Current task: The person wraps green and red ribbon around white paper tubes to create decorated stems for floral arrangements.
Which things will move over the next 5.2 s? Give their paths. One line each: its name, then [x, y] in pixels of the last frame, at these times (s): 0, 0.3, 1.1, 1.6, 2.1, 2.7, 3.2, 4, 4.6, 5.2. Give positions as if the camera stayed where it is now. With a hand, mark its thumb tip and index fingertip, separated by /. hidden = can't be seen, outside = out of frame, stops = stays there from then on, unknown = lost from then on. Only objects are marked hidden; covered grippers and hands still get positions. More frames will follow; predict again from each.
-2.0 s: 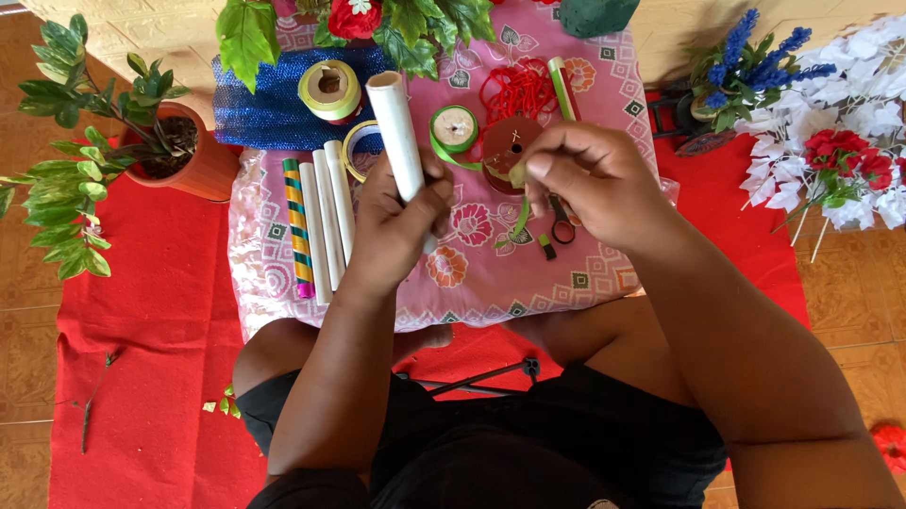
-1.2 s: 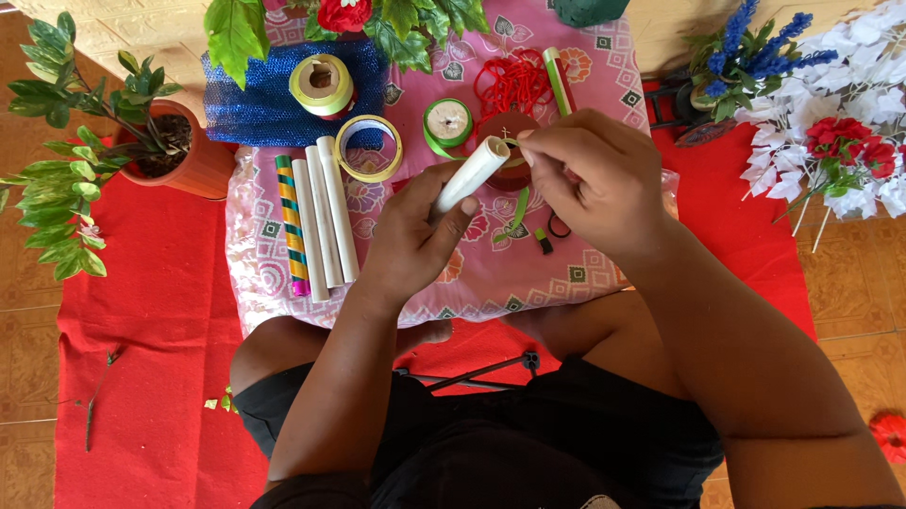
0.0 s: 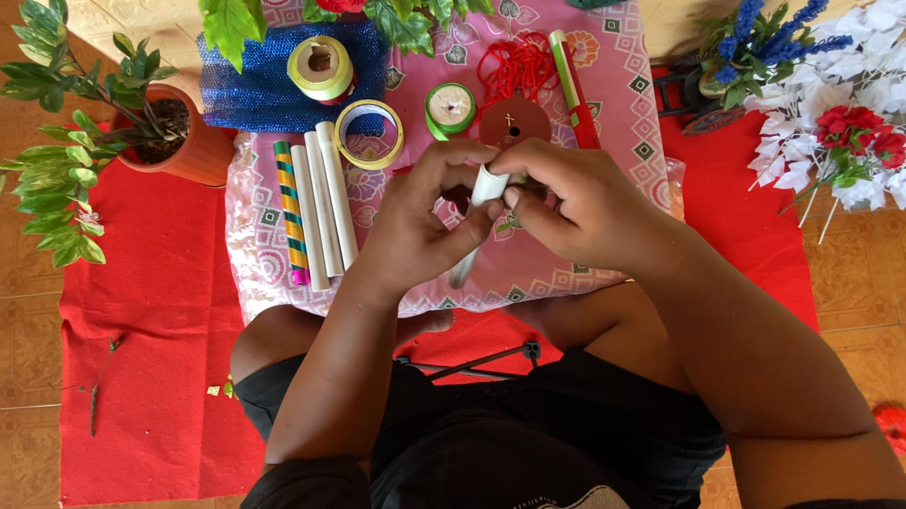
white paper tube: [478, 215] [487, 226] [454, 154] [418, 150] [367, 150] [343, 141] [285, 138] [142, 144] [304, 137] [508, 123]
brown-sided roll of green floral tape: [514, 129] [514, 129] [514, 129] [514, 129] [514, 129] [513, 171] [550, 133] [579, 112] [551, 102] [507, 160]
left hand: [503, 206]/[498, 148] [498, 205]/[493, 150] [440, 174]/[417, 176] [381, 178]/[352, 172] [315, 180]/[282, 180] [282, 172]/[251, 168] [216, 179]/[185, 173] [90, 222]/[75, 217] [235, 179]/[211, 173] [411, 157]/[380, 156]
right hand: [513, 194]/[493, 175] [511, 179]/[486, 156] [499, 160]/[497, 150] [488, 142]/[496, 141] [482, 154]/[487, 150] [500, 207]/[485, 142] [559, 113]/[532, 85] [584, 84]/[593, 39] [557, 87]/[579, 59] [492, 139]/[512, 77]

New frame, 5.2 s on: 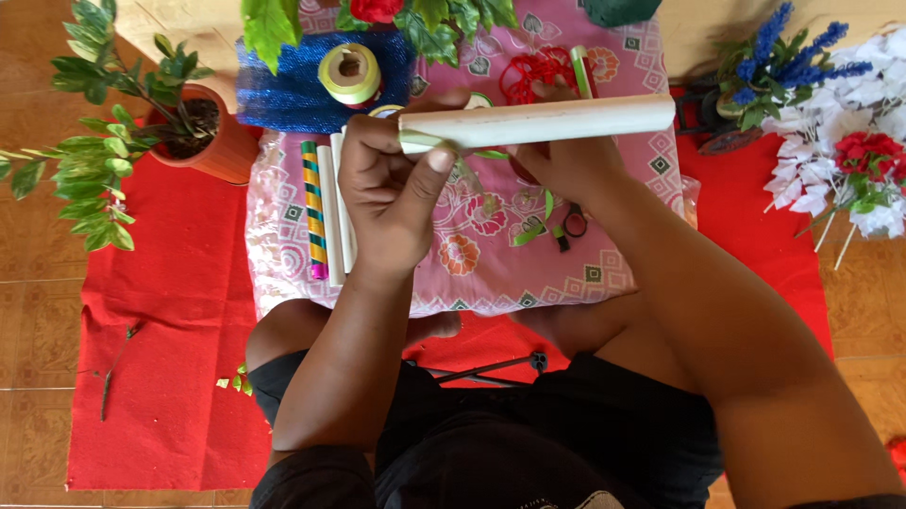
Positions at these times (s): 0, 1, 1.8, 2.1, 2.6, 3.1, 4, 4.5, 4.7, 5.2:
white paper tube: [535, 123] [613, 148] [550, 125] [518, 131] [469, 118] [472, 110] [459, 123] [462, 126] [465, 124] [468, 132]
brown-sided roll of green floral tape: [527, 165] hidden [542, 152] stops
left hand: [442, 152]/[413, 150] [516, 200]/[469, 220] [494, 149]/[465, 156] [470, 134]/[462, 134] [336, 117]/[347, 126] [352, 124]/[348, 132] [349, 128]/[350, 133] [355, 118]/[359, 130] [363, 119]/[366, 131] [362, 120]/[368, 128]
right hand: [513, 146]/[535, 87] [586, 233]/[571, 227] [584, 167]/[582, 149] [610, 135]/[612, 135] [622, 118]/[628, 108] [642, 136]/[631, 124] [582, 181]/[564, 186] [587, 186]/[593, 175] [590, 163]/[599, 154] [609, 140]/[614, 145]

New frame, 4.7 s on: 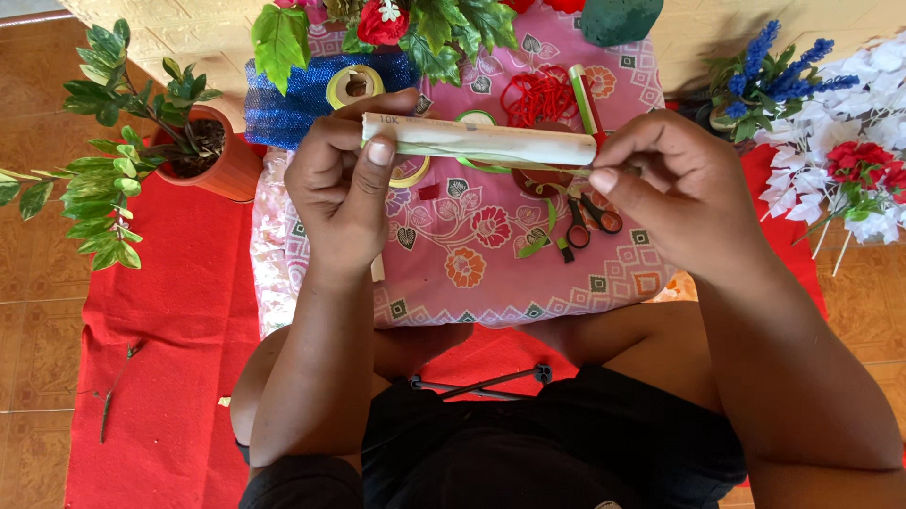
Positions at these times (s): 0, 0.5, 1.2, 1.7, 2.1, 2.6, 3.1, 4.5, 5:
white paper tube: [478, 141] [481, 149] [477, 145] [472, 141] [517, 148] [534, 155] [548, 157] [480, 114] [479, 125]
left hand: [382, 138]/[384, 149] [381, 139]/[385, 146] [383, 138]/[386, 149] [388, 153]/[387, 153] [475, 179]/[461, 184] [478, 184]/[468, 191] [473, 187]/[461, 196] [357, 125]/[364, 131] [360, 122]/[369, 124]
right hand: [596, 176]/[604, 168] [615, 155]/[620, 159] [588, 164]/[583, 150] [557, 207]/[549, 179] [517, 218]/[502, 171] [533, 192]/[489, 180] [525, 213]/[512, 206] [632, 140]/[658, 131] [614, 149]/[612, 152]

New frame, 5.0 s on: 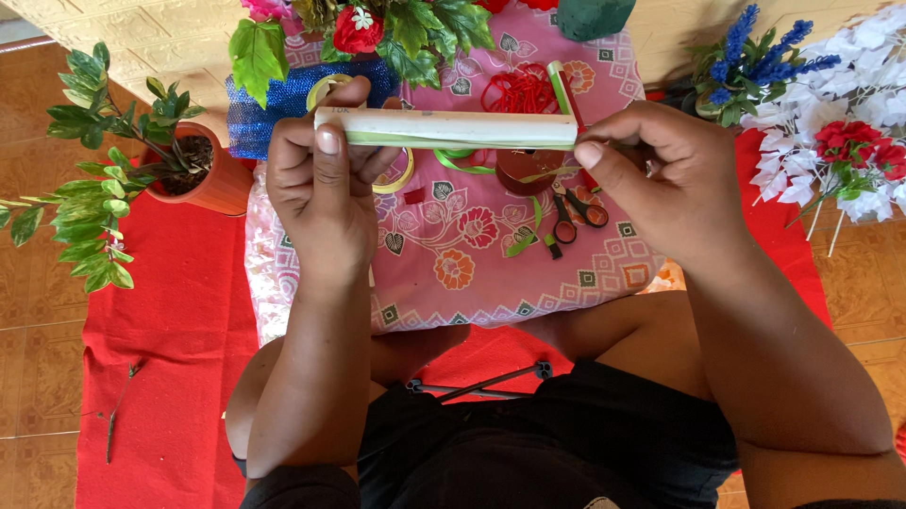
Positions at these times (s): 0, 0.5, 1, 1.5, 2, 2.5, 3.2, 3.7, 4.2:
white paper tube: [446, 129] [442, 136] [442, 135] [461, 136] [472, 129] [506, 118] [499, 124] [504, 129] [504, 143]
left hand: [326, 133]/[336, 134] [322, 131]/[333, 133] [313, 128]/[328, 132] [330, 135]/[348, 132] [340, 143]/[354, 142] [382, 150]/[412, 126] [374, 155]/[394, 165] [240, 159]/[388, 155] [210, 170]/[405, 168]
right hand: [584, 144]/[582, 147] [607, 143]/[611, 142] [598, 160]/[602, 154] [604, 142]/[597, 149] [595, 148]/[584, 139] [625, 113]/[631, 137] [621, 119]/[622, 139] [631, 125]/[620, 115] [634, 132]/[616, 139]

